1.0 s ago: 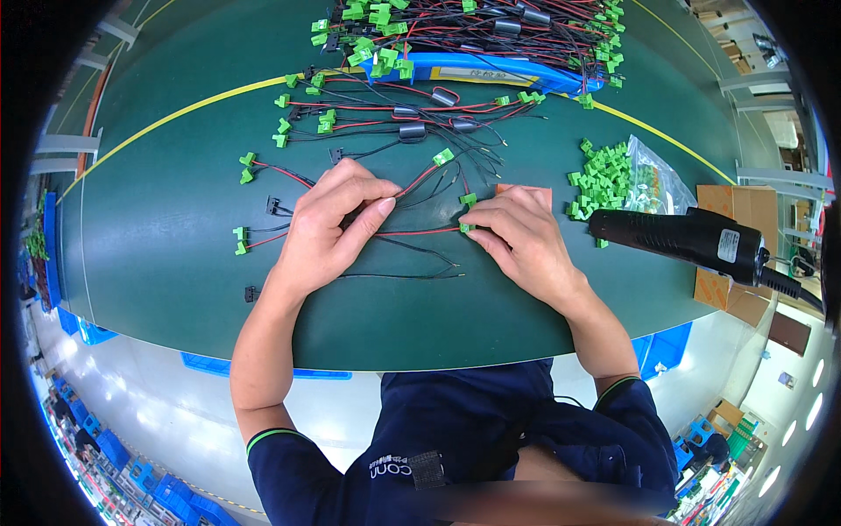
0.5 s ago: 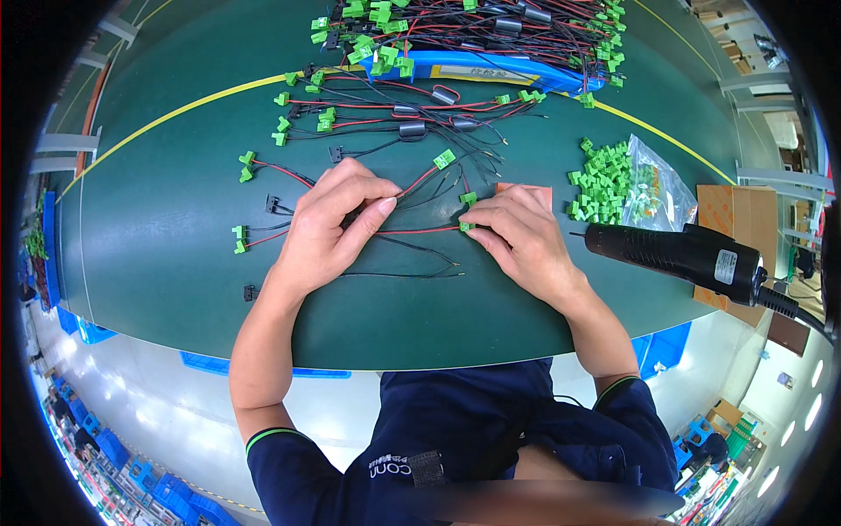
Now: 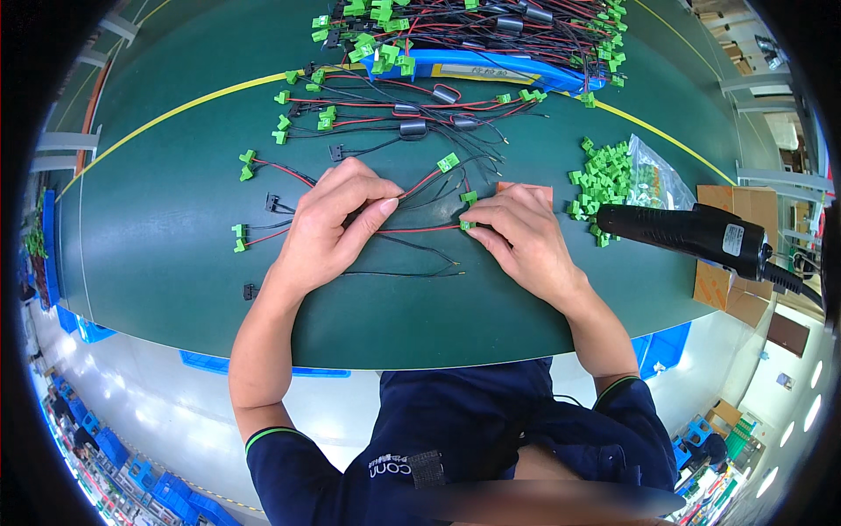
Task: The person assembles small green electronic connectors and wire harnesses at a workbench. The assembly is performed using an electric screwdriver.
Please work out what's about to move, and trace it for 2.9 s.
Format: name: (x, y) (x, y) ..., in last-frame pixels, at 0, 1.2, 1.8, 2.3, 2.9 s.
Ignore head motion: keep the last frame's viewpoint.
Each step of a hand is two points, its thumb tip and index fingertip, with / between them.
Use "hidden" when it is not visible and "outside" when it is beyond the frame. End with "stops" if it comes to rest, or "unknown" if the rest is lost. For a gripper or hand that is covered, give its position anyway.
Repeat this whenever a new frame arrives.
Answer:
bundle of red and black wire harnesses with green connectors: (374, 221) (382, 226) (416, 144) (400, 201) outside
left hand: (391, 206)/(393, 194) (387, 272)/(406, 221) (406, 188)/(405, 122) (368, 229)/(369, 178) outside
right hand: (473, 234)/(468, 218) (490, 217)/(482, 194) (436, 182)/(466, 108) (452, 187)/(454, 177) outside

